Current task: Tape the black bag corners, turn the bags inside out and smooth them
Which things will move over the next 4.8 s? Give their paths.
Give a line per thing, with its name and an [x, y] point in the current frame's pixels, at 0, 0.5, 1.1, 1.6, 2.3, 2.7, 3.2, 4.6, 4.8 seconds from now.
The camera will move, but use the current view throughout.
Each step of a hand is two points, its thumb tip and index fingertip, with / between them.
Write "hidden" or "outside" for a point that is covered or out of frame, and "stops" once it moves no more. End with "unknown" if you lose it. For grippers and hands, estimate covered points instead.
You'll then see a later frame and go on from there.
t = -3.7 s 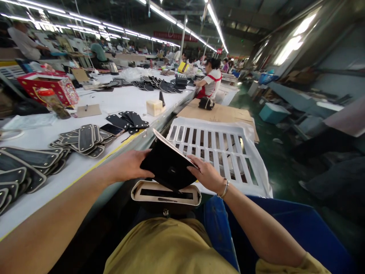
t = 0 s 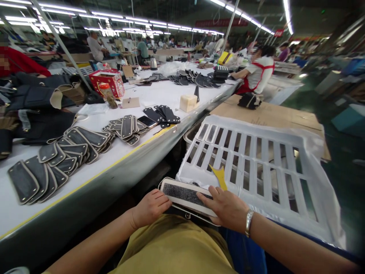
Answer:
black bag shell with beige rim and metal clasp: [187, 213] [187, 214] [189, 213] [187, 210] [188, 212] [190, 213] [193, 216] [176, 207] [174, 206]
left hand: [168, 205]/[172, 204] [174, 186]/[176, 181] [180, 178]/[179, 181] [175, 184]/[174, 180] [168, 184]/[170, 172] [174, 207]/[180, 199] [190, 219]/[196, 210] [210, 224]/[210, 221] [209, 224]/[213, 222]
right hand: [211, 216]/[199, 194] [211, 215]/[199, 196] [212, 220]/[199, 196] [212, 217]/[198, 194] [211, 216]/[198, 194] [210, 217]/[199, 195] [208, 220]/[198, 196] [212, 202]/[198, 182] [210, 201]/[198, 183]

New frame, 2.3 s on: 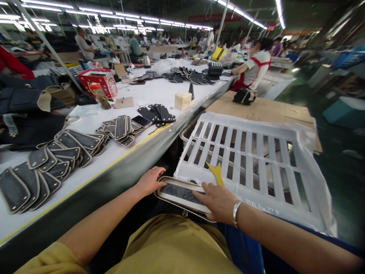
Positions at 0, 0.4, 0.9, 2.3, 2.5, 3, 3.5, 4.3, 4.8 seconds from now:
black bag shell with beige rim and metal clasp: [185, 211] [186, 213] [190, 215] [172, 207] [171, 207] [182, 208] [183, 207] [187, 207] [188, 207]
left hand: [164, 184]/[165, 172] [170, 208]/[175, 199] [186, 219]/[192, 209] [206, 222]/[207, 219] [205, 222]/[209, 220] [158, 183]/[154, 190] [161, 182]/[157, 188] [160, 187]/[159, 191] [162, 187]/[160, 191]
right hand: [207, 214]/[194, 193] [207, 215]/[195, 194] [205, 219]/[194, 195] [208, 200]/[193, 180] [206, 199]/[193, 182] [201, 202]/[194, 190] [199, 207]/[193, 190] [204, 196]/[195, 191] [203, 197]/[195, 191]

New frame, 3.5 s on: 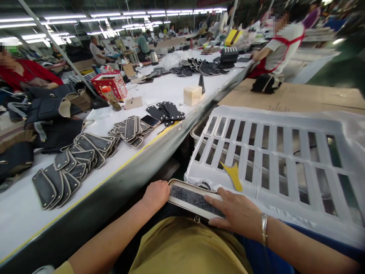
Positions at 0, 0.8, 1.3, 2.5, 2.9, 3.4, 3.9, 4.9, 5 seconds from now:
right hand: [212, 219]/[205, 198] [218, 205]/[207, 199] stops

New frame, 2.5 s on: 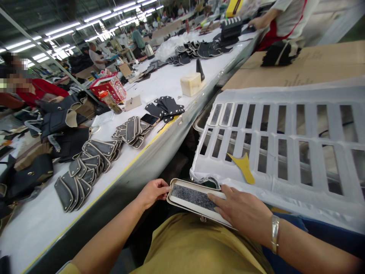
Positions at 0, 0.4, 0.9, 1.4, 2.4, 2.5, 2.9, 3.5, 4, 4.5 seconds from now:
black bag shell with beige rim and metal clasp: [201, 217] [200, 217] [200, 215] [197, 213] [197, 214] [199, 215] [201, 218] [204, 224] [208, 228] [208, 226]
left hand: [171, 187]/[167, 189] [172, 187]/[168, 188] [173, 189]/[169, 189] [171, 192]/[168, 188] [171, 192]/[163, 195] [174, 189]/[166, 194] [174, 211]/[171, 198] [187, 213]/[192, 217] [203, 215]/[214, 218] [192, 216]/[203, 219]
right hand: [219, 206]/[210, 197] [218, 206]/[210, 197] [218, 205]/[209, 196] [217, 205]/[207, 194] [217, 204]/[209, 195] [218, 204]/[210, 195] [215, 207]/[209, 197] [214, 213]/[208, 198] [218, 215]/[209, 205] [260, 214]/[247, 188]

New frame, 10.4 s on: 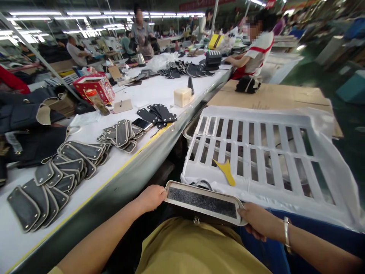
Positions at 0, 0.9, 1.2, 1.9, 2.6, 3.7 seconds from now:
left hand: [169, 192]/[162, 199] [168, 194]/[165, 203] [169, 196]/[166, 204] [177, 192]/[179, 183] [224, 225]/[230, 213] [221, 221]/[226, 211]
right hand: [238, 209]/[244, 224] [240, 210]/[244, 222] [240, 210]/[247, 224] [241, 210]/[250, 225] [237, 205]/[241, 214] [230, 199]/[234, 207]

